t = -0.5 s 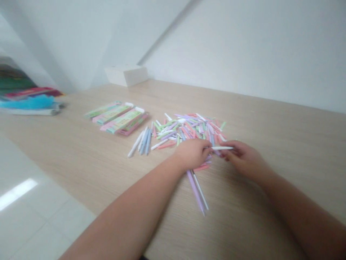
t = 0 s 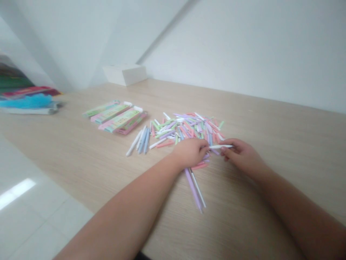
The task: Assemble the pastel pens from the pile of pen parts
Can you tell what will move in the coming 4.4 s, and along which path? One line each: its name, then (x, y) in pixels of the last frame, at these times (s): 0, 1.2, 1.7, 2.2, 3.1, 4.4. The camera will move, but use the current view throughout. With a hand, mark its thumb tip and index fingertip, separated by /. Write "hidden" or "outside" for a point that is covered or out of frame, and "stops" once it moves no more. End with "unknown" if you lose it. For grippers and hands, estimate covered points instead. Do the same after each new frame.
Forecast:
white pen barrel with tip: (221, 147) (236, 141) (234, 142) (232, 143) stops
left hand: (209, 148)/(207, 151) (207, 140)/(208, 143) (214, 171)/(217, 174) (216, 177)/(217, 182) (217, 175)/(219, 175) (183, 126)/(184, 132)
right hand: (220, 147)/(220, 146) (235, 135)/(233, 145) (235, 134)/(236, 146) (234, 137)/(233, 148) (231, 139)/(231, 150) (234, 138)/(233, 149)

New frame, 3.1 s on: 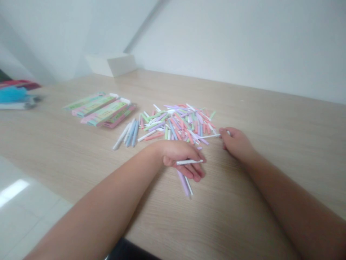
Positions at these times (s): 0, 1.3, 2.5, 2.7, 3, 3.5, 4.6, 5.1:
left hand: (204, 164)/(208, 164) (172, 117)/(174, 123) (185, 140)/(188, 131) (185, 141)/(187, 132) (184, 139)/(185, 133) (180, 138)/(187, 135) (182, 136)/(186, 135) (184, 128)/(188, 128)

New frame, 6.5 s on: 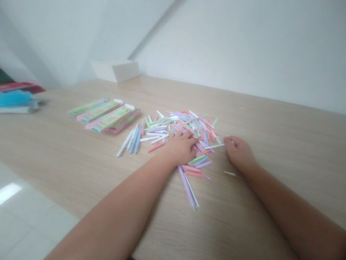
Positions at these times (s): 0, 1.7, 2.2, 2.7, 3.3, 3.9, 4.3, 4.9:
pink pen barrel: hidden hidden hidden (181, 134) (186, 141) (190, 143) (195, 148) (202, 143)
left hand: (195, 148)/(199, 141) (186, 119)/(190, 130) (186, 126)/(189, 135) (185, 125)/(187, 129) (191, 129)/(197, 133) (193, 138)/(196, 137) (202, 135)/(200, 132) (210, 136)/(207, 132)
right hand: (225, 138)/(224, 146) (218, 148)/(226, 155) (215, 149)/(223, 154) (215, 148)/(221, 150) (217, 147)/(217, 150) (216, 148)/(215, 149) (215, 147)/(215, 148) (201, 166)/(199, 158)

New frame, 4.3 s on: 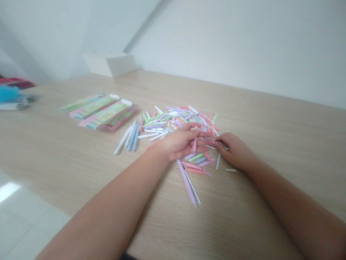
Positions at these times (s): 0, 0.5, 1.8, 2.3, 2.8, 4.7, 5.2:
pink pen barrel: (195, 144) (203, 139) hidden hidden hidden hidden hidden
thin white pen refill: (193, 187) (193, 187) (193, 187) (197, 191) (201, 195) hidden hidden
purple pen: (187, 183) (187, 183) (187, 183) (187, 183) (187, 183) (187, 183) (178, 171)
left hand: (202, 130)/(201, 128) (212, 131)/(208, 127) (193, 124)/(193, 133) (184, 111)/(188, 123) unknown
right hand: (216, 143)/(215, 144) (201, 162)/(200, 154) unknown

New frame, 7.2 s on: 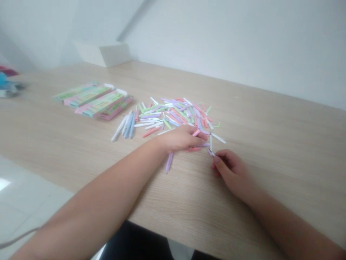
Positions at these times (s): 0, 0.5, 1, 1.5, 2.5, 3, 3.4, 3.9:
pink pen barrel: (196, 133) (197, 136) (198, 137) (203, 143) (189, 136) (198, 144) (200, 148) hidden
thin white pen refill: (212, 153) (212, 153) (212, 153) (215, 156) (227, 150) (227, 152) (231, 152) (219, 152)
coral pen cap: (195, 149) (195, 149) (195, 149) (195, 149) (195, 149) (202, 171) (211, 188) (226, 217)
left hand: (207, 144)/(205, 147) (208, 147)/(205, 151) (206, 148)/(206, 151) (211, 155)/(212, 153) (191, 142)/(189, 143) (204, 155)/(203, 154) (205, 159)/(205, 158) (210, 157)/(212, 162)
right hand: (214, 157)/(214, 160) (214, 157)/(214, 161) (213, 157)/(214, 160) (213, 158)/(210, 155) (234, 149)/(233, 148) (237, 157)/(237, 153) (241, 155)/(241, 151) (225, 153)/(224, 144)

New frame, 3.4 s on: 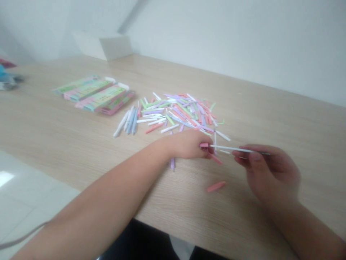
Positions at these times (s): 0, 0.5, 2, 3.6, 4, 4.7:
pink pen barrel: (204, 145) hidden (205, 121) (225, 113) (223, 115) (206, 128)
thin white pen refill: (238, 149) (224, 150) (194, 111) (202, 123) (202, 124) hidden
coral pen cap: (216, 186) (232, 216) hidden hidden hidden hidden
left hand: (210, 157)/(210, 156) (215, 154)/(217, 160) (198, 114)/(200, 121) (200, 126)/(197, 131) (199, 128)/(199, 131) (202, 136)/(202, 128)
right hand: (249, 153)/(249, 149) (231, 151)/(230, 141) (195, 138)/(202, 114) (224, 115)/(217, 110) (222, 115)/(220, 114) (204, 129)/(205, 128)

